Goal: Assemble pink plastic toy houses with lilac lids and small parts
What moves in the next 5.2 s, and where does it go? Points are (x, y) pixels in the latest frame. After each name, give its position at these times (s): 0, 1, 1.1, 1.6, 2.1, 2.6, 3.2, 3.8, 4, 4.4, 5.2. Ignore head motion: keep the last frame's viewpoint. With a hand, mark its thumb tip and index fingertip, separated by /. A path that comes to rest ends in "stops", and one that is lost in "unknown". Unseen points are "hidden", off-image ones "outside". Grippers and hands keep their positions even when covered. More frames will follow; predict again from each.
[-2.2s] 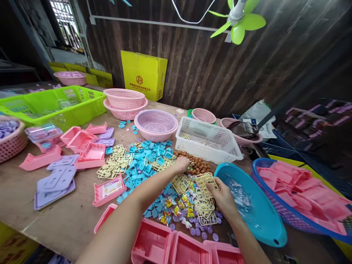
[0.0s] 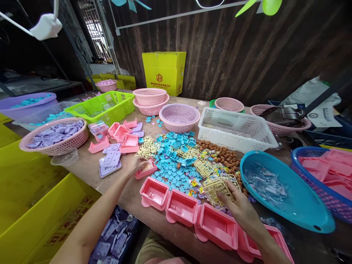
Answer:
bunch of cream plastic frames: (217, 189) (214, 213) (213, 215) (283, 254) (256, 232) (254, 240) (257, 236) stops
bunch of cream plastic frames: hidden hidden hidden hidden hidden hidden hidden hidden hidden (222, 183) (227, 189)
left hand: (148, 161)/(145, 165) (185, 185)/(182, 177) (206, 204)/(205, 194) (267, 233)/(260, 234) (242, 254)/(249, 217) (238, 251)/(247, 217) (230, 207)/(228, 184) (209, 170)/(208, 165) (208, 172)/(209, 169) (204, 167)/(207, 169) (155, 144)/(156, 145)
right hand: (217, 190)/(215, 179) (215, 212)/(211, 210) (219, 216)/(214, 215) (276, 248)/(268, 237) (262, 233)/(250, 229) (254, 242)/(243, 215) (251, 202)/(244, 190) (228, 178)/(224, 178) (226, 174)/(222, 174) (228, 184)/(218, 173) (229, 186)/(228, 188)

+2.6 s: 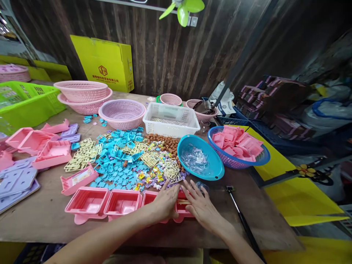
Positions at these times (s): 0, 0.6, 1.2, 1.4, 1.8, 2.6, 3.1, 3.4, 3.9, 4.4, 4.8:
bunch of cream plastic frames: hidden hidden hidden hidden (163, 168) (167, 171) (151, 171) (149, 169) (130, 167) (178, 167) (144, 183)
left hand: (176, 217)/(182, 187) (169, 185)/(168, 167) (156, 159)/(155, 155) (153, 161)/(154, 158) (148, 158)/(152, 158) (93, 147)/(97, 148) (98, 146)/(96, 149) (80, 139)/(85, 142) (117, 165)/(120, 170) (143, 179)/(142, 176) (141, 178)/(142, 178)
right hand: (186, 203)/(179, 187) (183, 174)/(180, 167) (169, 161)/(167, 162) (165, 159)/(162, 160) (166, 166)/(158, 160) (165, 168)/(166, 170) (150, 169)/(152, 172) (148, 166)/(148, 167) (132, 164)/(129, 157) (176, 165)/(178, 165) (146, 179)/(139, 181)

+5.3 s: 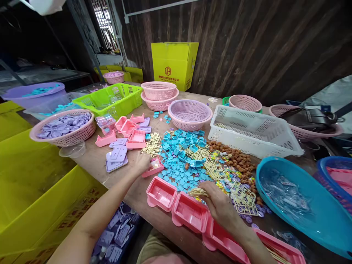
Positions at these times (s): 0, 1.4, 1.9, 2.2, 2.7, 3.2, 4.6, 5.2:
bunch of cream plastic frames: (198, 192) (226, 221) (235, 226) (221, 222) (225, 231) stops
bunch of cream plastic frames: hidden hidden hidden hidden hidden hidden (231, 177) (200, 168)
left hand: (150, 166)/(149, 166) (223, 225)/(220, 212) (223, 221)/(228, 197) (218, 243)/(227, 204) (219, 222)/(223, 194) (160, 159)/(160, 160) (221, 168)/(219, 167) (156, 152)/(156, 150)
right hand: (205, 193)/(198, 191) (236, 223)/(229, 219) (241, 230)/(233, 211) (227, 226)/(218, 216) (249, 198)/(240, 190) (227, 164)/(230, 163) (234, 178)/(232, 178) (201, 171)/(203, 174)

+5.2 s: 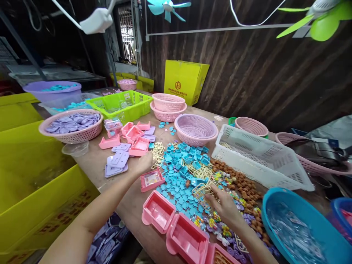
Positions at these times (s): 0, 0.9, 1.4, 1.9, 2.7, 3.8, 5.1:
bunch of cream plastic frames: (202, 188) (176, 191) (188, 203) (208, 227) (257, 247) (181, 228) (190, 239)
left hand: (158, 163)/(158, 161) (149, 180)/(149, 179) (149, 170)/(150, 171) (190, 212)/(198, 209) (212, 223)/(212, 219) (179, 225)/(183, 207) (207, 217)/(209, 215)
right hand: (204, 192)/(206, 196) (183, 192)/(181, 197) (195, 206)/(191, 202) (208, 219)/(202, 214) (257, 245)/(249, 235) (189, 230)/(183, 223) (246, 217)/(242, 217)

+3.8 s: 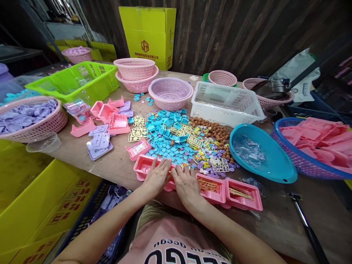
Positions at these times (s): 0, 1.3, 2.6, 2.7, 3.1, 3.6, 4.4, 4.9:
bunch of cream plastic frames: (171, 173) (178, 177) stops
bunch of cream plastic frames: hidden hidden (148, 152) (148, 149) (146, 138) (157, 147) (186, 144) (221, 158)
left hand: (170, 173)/(171, 160) (190, 160)/(192, 159) (141, 135)/(138, 135) (140, 133)/(139, 133) (140, 139)/(140, 139) (138, 150)/(138, 152) (177, 147)/(180, 144) (183, 167)/(184, 164)
right hand: (177, 173)/(173, 170) (218, 151)/(216, 152) (154, 149)/(150, 151) (153, 146)/(149, 149) (154, 136)/(149, 138) (162, 146)/(161, 150) (189, 143)/(185, 142) (221, 158)/(221, 159)

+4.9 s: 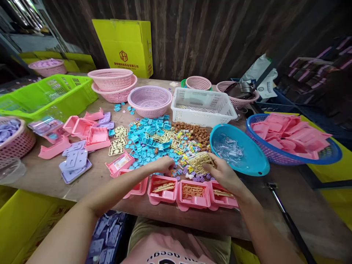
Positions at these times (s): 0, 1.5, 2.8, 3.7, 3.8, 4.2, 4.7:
pink toy house shell: (134, 185) (127, 181) (132, 182) (130, 184) stops
pink toy house shell: (194, 194) (194, 194) (194, 194) (193, 193) (193, 194) (193, 193) (187, 191)
pink toy house shell: (223, 195) (223, 195) (218, 198) (226, 201) (225, 199) (223, 195) (224, 207)
bunch of cream plastic frames: (200, 162) (125, 175) (130, 178) stops
left hand: (169, 174)/(170, 172) (123, 177)/(125, 167) (132, 182)/(118, 168) (188, 200)/(192, 180) (189, 201)/(193, 181) (186, 201)/(190, 182) (212, 208)/(217, 191)
right hand: (200, 162)/(200, 162) (126, 185)/(125, 169) (219, 192)/(219, 180) (234, 194)/(230, 181) (242, 197)/(239, 184) (241, 209)/(236, 200) (248, 228)/(238, 222)

